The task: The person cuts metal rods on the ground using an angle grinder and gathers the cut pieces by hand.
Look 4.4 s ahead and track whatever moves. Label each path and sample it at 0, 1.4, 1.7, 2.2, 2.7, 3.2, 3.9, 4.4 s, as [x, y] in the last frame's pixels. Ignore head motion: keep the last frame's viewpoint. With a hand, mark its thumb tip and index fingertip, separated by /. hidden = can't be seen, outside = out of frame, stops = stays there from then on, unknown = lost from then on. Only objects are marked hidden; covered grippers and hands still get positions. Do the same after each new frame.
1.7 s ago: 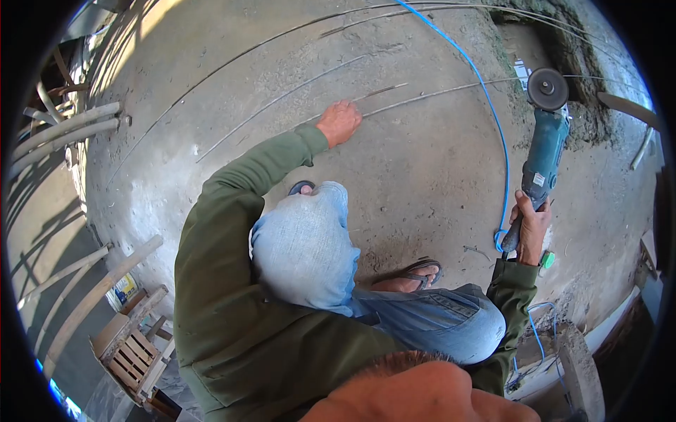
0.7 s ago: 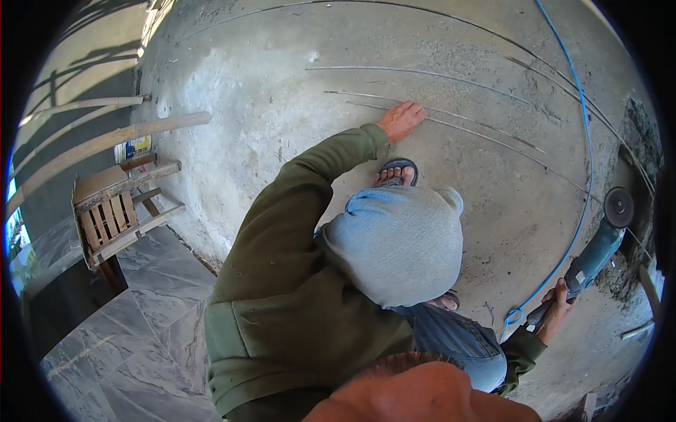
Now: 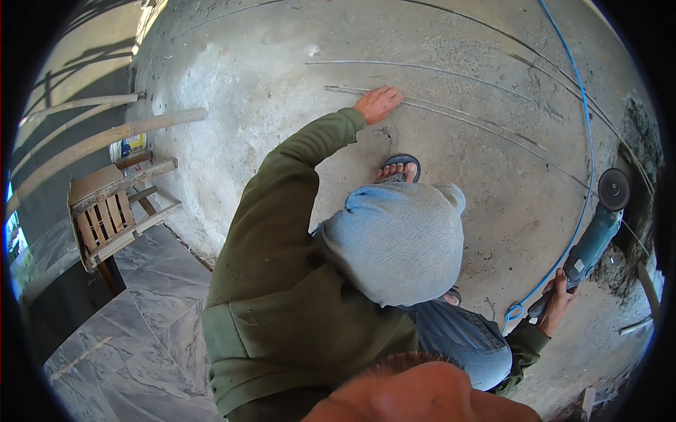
teal angle grinder: [595, 238] [571, 223] [561, 218] [561, 211] [559, 208] [558, 209] [563, 224] [561, 221]
thin metal rod: [438, 112] [451, 113] [457, 113] [457, 113] [456, 113] [457, 113] [472, 118] [469, 122]
left hand: [387, 107]/[397, 100] [408, 103]/[413, 91] [408, 101]/[413, 96] [408, 101]/[413, 98] [408, 101]/[413, 98] [408, 102]/[413, 99] [446, 114]/[443, 112] [447, 119]/[446, 114]
right hand: [562, 269]/[565, 268] [544, 260]/[552, 257] [538, 253]/[547, 248] [541, 246]/[550, 240] [540, 241]/[548, 236] [539, 243]/[548, 237] [538, 256]/[546, 253] [537, 256]/[546, 249]

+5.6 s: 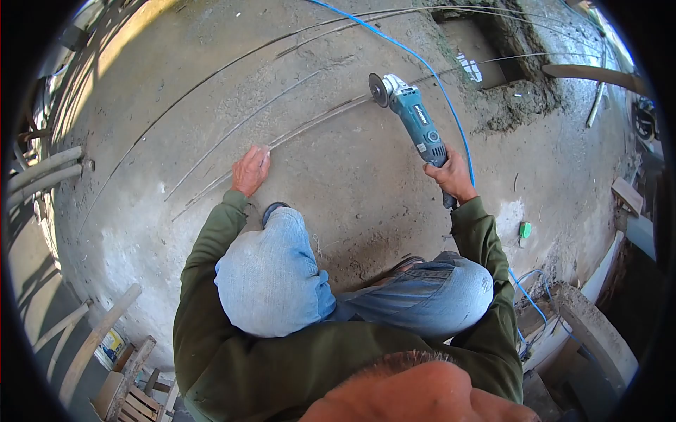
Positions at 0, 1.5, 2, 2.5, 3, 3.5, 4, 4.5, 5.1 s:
teal angle grinder: [416, 121] [418, 119] [419, 118] [420, 119] [432, 121] [426, 123] stops
thin metal rod: [281, 142] [278, 139] [278, 144] [279, 144] [299, 131] stops
left hand: [267, 156]/[267, 148] [264, 154]/[263, 145] [265, 156]/[265, 149] [265, 157]/[265, 150] [295, 133]/[294, 144] [297, 133]/[296, 138] stops
right hand: [427, 168]/[433, 151] [431, 166]/[435, 147] [431, 166]/[436, 148] [433, 167]/[438, 148] [441, 172]/[444, 152] stops

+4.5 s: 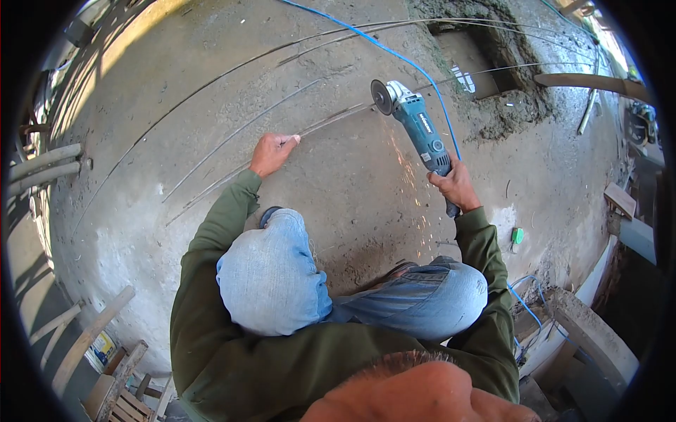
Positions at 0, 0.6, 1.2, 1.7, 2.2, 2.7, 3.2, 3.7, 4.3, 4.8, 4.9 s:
teal angle grinder: [421, 129] [421, 128] [422, 129] [422, 130] [422, 129] [422, 128] [425, 131] [468, 137] [495, 152] [499, 159] [498, 159]
thin metal rod: [300, 136] [301, 136] [301, 137] [302, 135] [303, 134] [304, 134] [290, 116] [244, 121] [246, 129] [248, 135] [248, 135]
thin dark metal rod: hidden hidden hidden hidden hidden hidden [440, 103] [440, 103] [507, 120] [459, 96] [462, 95]
left hand: [298, 140]/[292, 141] [299, 140]/[292, 142] [299, 140]/[293, 142] [297, 139]/[292, 141] [297, 138]/[293, 139] [298, 138]/[293, 138] [287, 121]/[286, 123] [248, 122]/[245, 123] [387, 114]/[380, 104] [398, 114]/[394, 111] [398, 115]/[394, 111]
right hand: [432, 177]/[435, 157] [432, 176]/[436, 155] [432, 179]/[437, 157] [432, 177]/[437, 156] [431, 177]/[437, 154] [433, 177]/[437, 157] [432, 178]/[439, 160] [453, 180]/[462, 174] [476, 186]/[483, 179] [477, 192]/[483, 190] [477, 191]/[483, 190]

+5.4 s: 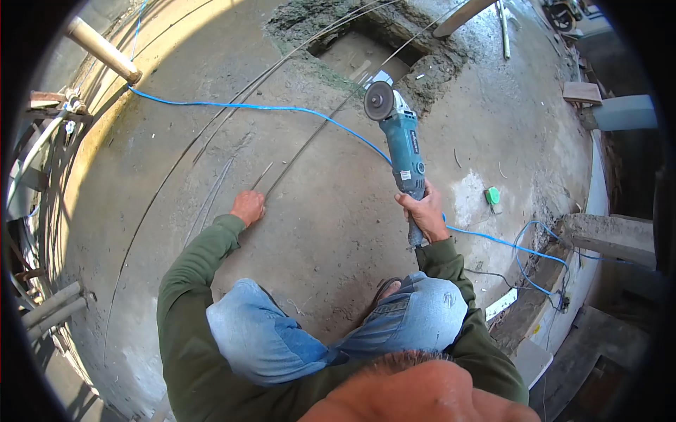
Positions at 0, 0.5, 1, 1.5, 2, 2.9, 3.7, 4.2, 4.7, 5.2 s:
teal angle grinder: [404, 150] [394, 152] [372, 156] [358, 164] [351, 171] [337, 177] [321, 171] [315, 171] stops
thin dark metal rod: [301, 150] [267, 190] [218, 247] [188, 281] [184, 283] [196, 264] [201, 231] [202, 223] stops
left hand: [261, 208]/[257, 203] [228, 256]/[223, 253] [211, 287]/[208, 286] [196, 295]/[195, 297] [191, 296]/[190, 298] [192, 291]/[189, 287] [244, 216]/[239, 214] stops
right hand: [399, 196]/[405, 184] [391, 202]/[398, 188] [377, 207]/[388, 201] [368, 210]/[379, 202] [363, 218]/[375, 209] [353, 227]/[362, 212] [348, 206]/[345, 184] [341, 203]/[340, 186] stops

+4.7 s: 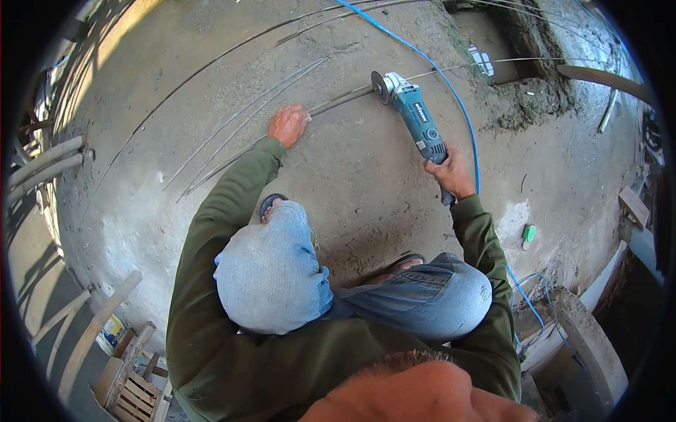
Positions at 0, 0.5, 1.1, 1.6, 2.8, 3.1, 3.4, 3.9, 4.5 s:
teal angle grinder: [416, 118] [416, 117] [422, 116] [422, 116] [426, 117] stops

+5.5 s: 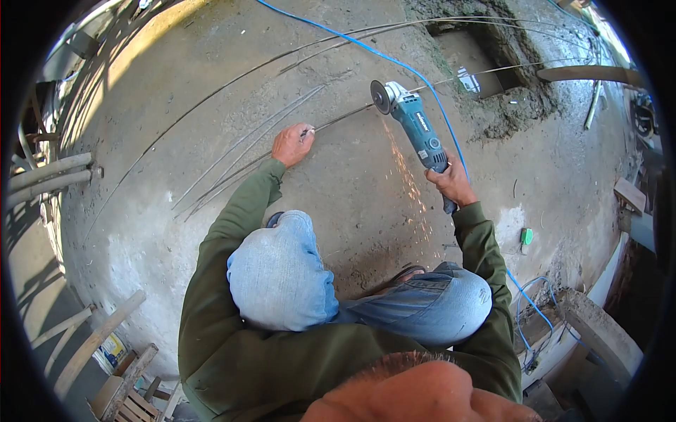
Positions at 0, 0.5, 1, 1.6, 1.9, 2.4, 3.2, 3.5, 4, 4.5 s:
teal angle grinder: [418, 128] [420, 128] [419, 126] [421, 127] [421, 127] [422, 127] [422, 126] [421, 127] [447, 129] [477, 143]
thin dark metal rod: [312, 131] [310, 130] [311, 130] [310, 131] [310, 131] [311, 131] [312, 132] [312, 132] [308, 133] [220, 77]
left hand: [312, 134]/[310, 130] [310, 134]/[309, 130] [313, 135]/[311, 132] [312, 134]/[310, 132] [312, 133]/[310, 131] [313, 135]/[310, 132] [314, 134]/[312, 132] [315, 135]/[313, 133] [314, 132]/[316, 134] [279, 79]/[276, 78]
right hand: [429, 174]/[433, 158] [430, 174]/[432, 154] [429, 175]/[433, 156] [431, 176]/[434, 155] [432, 176]/[436, 157] [431, 176]/[435, 157] [431, 177]/[436, 158] [430, 176]/[435, 159] [441, 178]/[448, 165] [462, 186]/[470, 176]

